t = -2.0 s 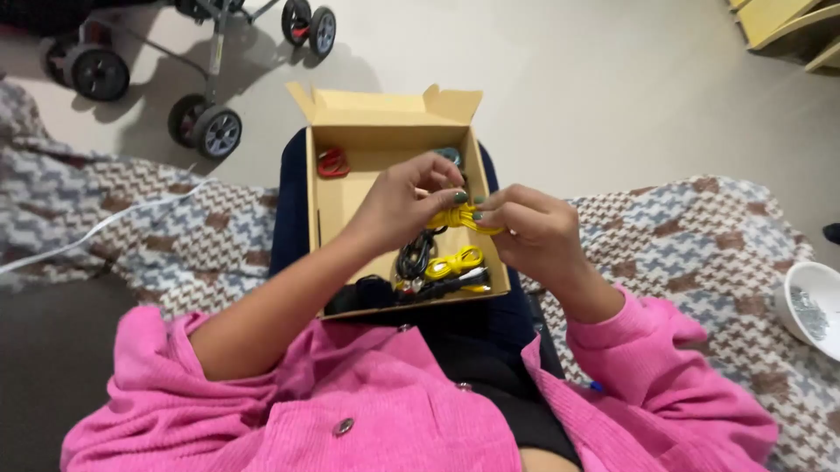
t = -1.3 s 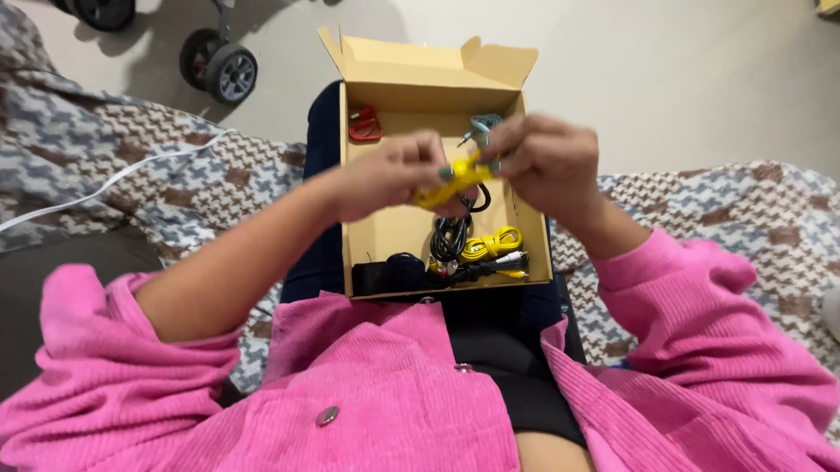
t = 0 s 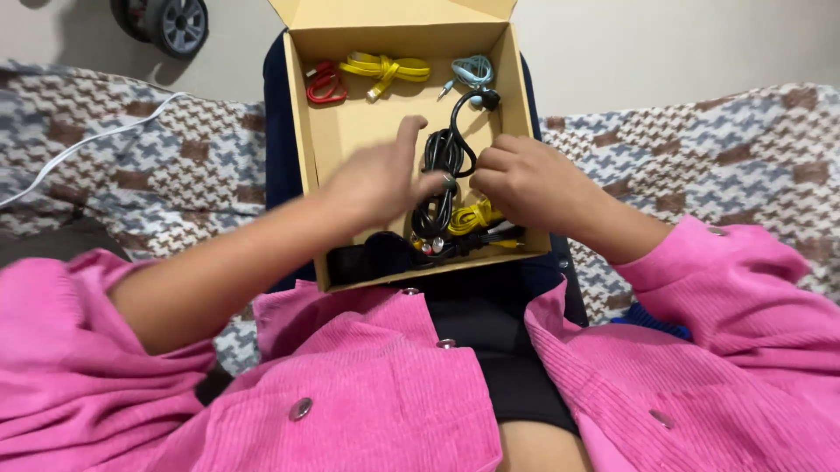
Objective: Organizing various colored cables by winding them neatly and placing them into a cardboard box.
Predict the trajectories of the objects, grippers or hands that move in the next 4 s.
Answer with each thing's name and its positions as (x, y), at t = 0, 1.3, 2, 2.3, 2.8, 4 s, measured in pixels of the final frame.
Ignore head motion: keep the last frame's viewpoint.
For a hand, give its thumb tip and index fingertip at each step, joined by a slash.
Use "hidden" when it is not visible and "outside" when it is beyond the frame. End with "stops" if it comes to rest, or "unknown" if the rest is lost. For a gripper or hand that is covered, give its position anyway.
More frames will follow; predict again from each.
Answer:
thick black cable: (440, 177) (440, 177) (440, 177) (421, 153) (408, 159) (733, 141)
left hand: (446, 181)/(420, 128) (510, 431)/(557, 200) (429, 287)/(479, 140) (412, 188)/(413, 169) (432, 252)/(429, 231) (712, 218)/(790, 93)
right hand: (476, 188)/(476, 183) (645, 469)/(568, 203) (494, 226)/(473, 188) (480, 227)/(462, 197) (482, 234)/(455, 201) (635, 216)/(633, 219)

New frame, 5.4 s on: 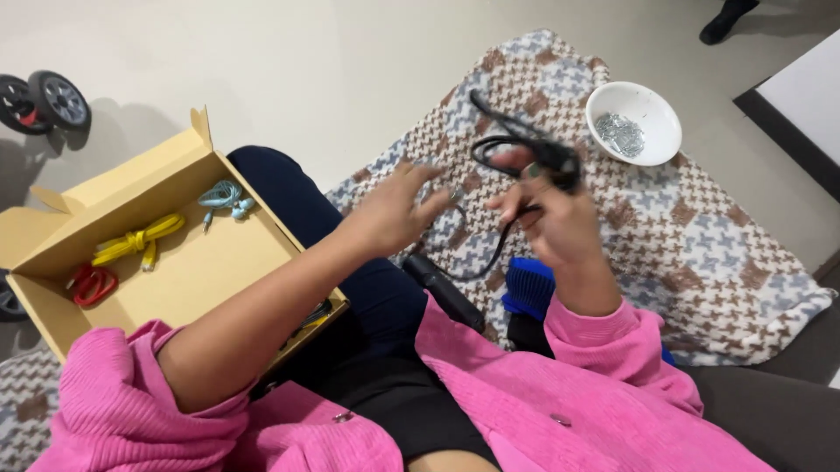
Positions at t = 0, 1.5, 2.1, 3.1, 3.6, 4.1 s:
thick black cable: (532, 157) (450, 234) (412, 205) (442, 184) (408, 156) (389, 147)
left hand: (458, 178)/(449, 171) (437, 114)/(456, 203) (406, 130)/(433, 137) (426, 147)/(436, 152) (394, 118)/(408, 128) (409, 128)/(397, 131)
right hand: (514, 165)/(493, 166) (406, 256)/(439, 263) (423, 208)/(404, 210) (428, 214)/(414, 228) (402, 220)/(411, 214) (390, 211)/(398, 209)

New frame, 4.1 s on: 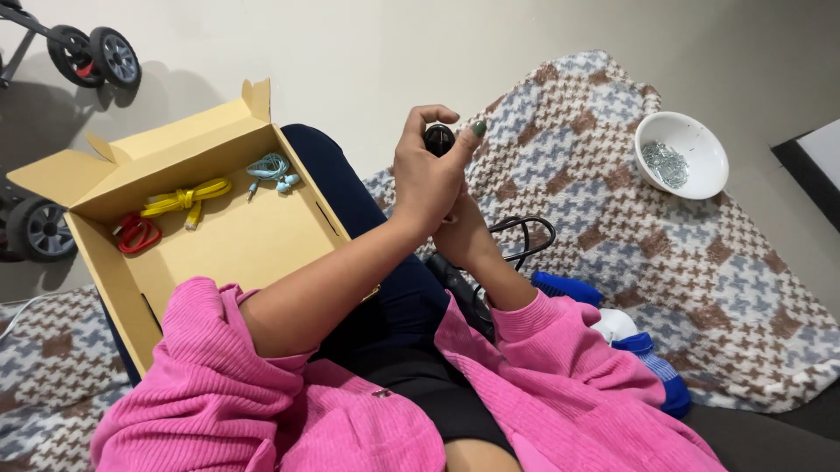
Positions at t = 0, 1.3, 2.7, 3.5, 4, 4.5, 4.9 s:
thick black cable: (441, 142) (486, 227) (444, 131) (454, 158) (461, 195) (513, 234) (557, 217)
left hand: (466, 125)/(452, 126) (479, 232)/(482, 201) (486, 129)/(465, 99) (509, 164)/(482, 172) (505, 169)/(509, 181) (521, 122)/(514, 135) (485, 265)/(521, 173)
right hand: (428, 205)/(437, 204) (514, 233)/(511, 227) (454, 221)/(444, 217) (421, 197)/(422, 203) (425, 235)/(430, 233) (446, 214)/(454, 211) (467, 217)/(476, 209)

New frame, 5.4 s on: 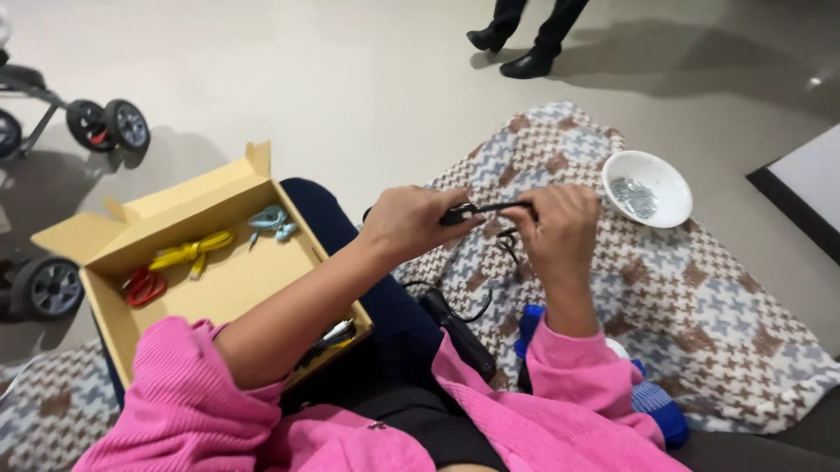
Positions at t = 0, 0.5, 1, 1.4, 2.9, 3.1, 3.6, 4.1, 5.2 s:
thick black cable: (470, 211) (456, 204) (436, 166) (403, 136) (454, 265) (458, 235) (423, 160) (403, 160) (439, 246)
left hand: (476, 226)/(459, 214) (484, 209)/(483, 208) (465, 148)/(446, 164) (440, 115)/(428, 118) (442, 251)/(477, 202) (462, 254)/(467, 204) (441, 153)/(444, 160) (428, 148)/(417, 168) (431, 152)/(435, 195)
right hand: (497, 209)/(517, 209) (467, 223)/(466, 256) (458, 233)/(456, 183) (479, 272)/(455, 231) (469, 236)/(475, 238) (456, 239)/(464, 226) (492, 207)/(481, 187) (440, 238)/(423, 234) (437, 241)/(436, 245)

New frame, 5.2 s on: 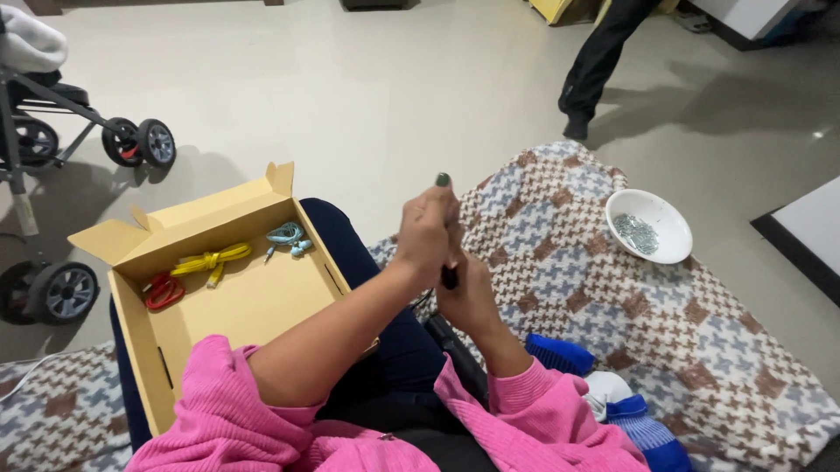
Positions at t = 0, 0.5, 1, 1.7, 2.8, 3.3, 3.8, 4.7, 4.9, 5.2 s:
thick black cable: (449, 273) (420, 242) (477, 232) (435, 194) (429, 237) (463, 233) (460, 208) (459, 244) (447, 262) (432, 214)
left hand: (446, 185)/(447, 225) (477, 327)/(532, 263) (493, 228)/(488, 226) (489, 197)/(466, 207) (528, 309)/(542, 240) (481, 240)/(476, 214) (495, 221)/(466, 220) (479, 257)/(473, 183) (419, 263)/(422, 251) (409, 242)/(398, 229)
right hand: (447, 269)/(445, 273) (470, 267)/(468, 254) (506, 254)/(505, 242) (438, 277)/(463, 241) (465, 267)/(469, 271) (507, 251)/(508, 230) (464, 235)/(457, 260) (445, 265)/(445, 259) (444, 267)/(447, 264) (478, 244)/(466, 220)

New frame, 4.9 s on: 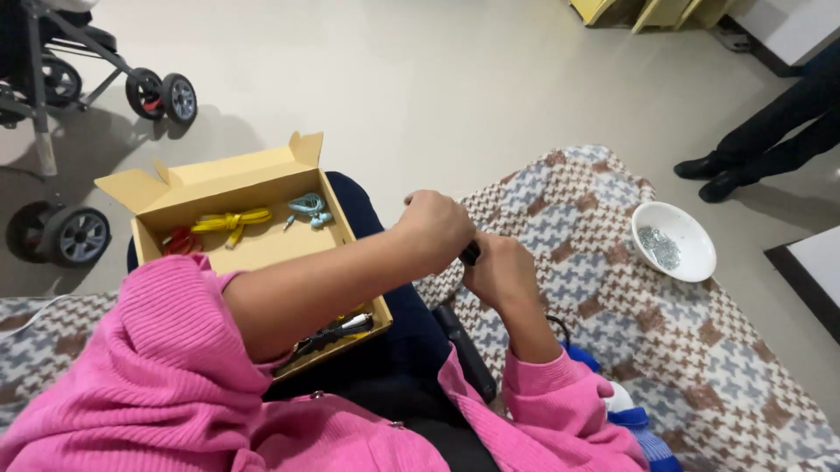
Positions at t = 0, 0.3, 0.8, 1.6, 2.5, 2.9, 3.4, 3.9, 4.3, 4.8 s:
thick black cable: (467, 252) (461, 202) (530, 217) (492, 190) (490, 178) (461, 258) (473, 184) (444, 180) (456, 196) (452, 208)
left hand: (440, 249)/(443, 237) (433, 227)/(423, 212) (482, 181)/(479, 194) (453, 155)/(460, 155) (458, 209)/(472, 170) (462, 262)/(459, 253) (476, 196)/(465, 159) (442, 196)/(432, 158) (457, 211)/(438, 169) (460, 218)/(442, 182)
right hand: (464, 256)/(467, 254) (503, 237)/(495, 211) (438, 226)/(441, 227) (441, 224)/(447, 235) (450, 266)/(457, 264) (473, 258)/(479, 248) (481, 226)/(470, 216) (462, 231)/(487, 205) (485, 196)/(488, 195) (469, 201)/(479, 205)

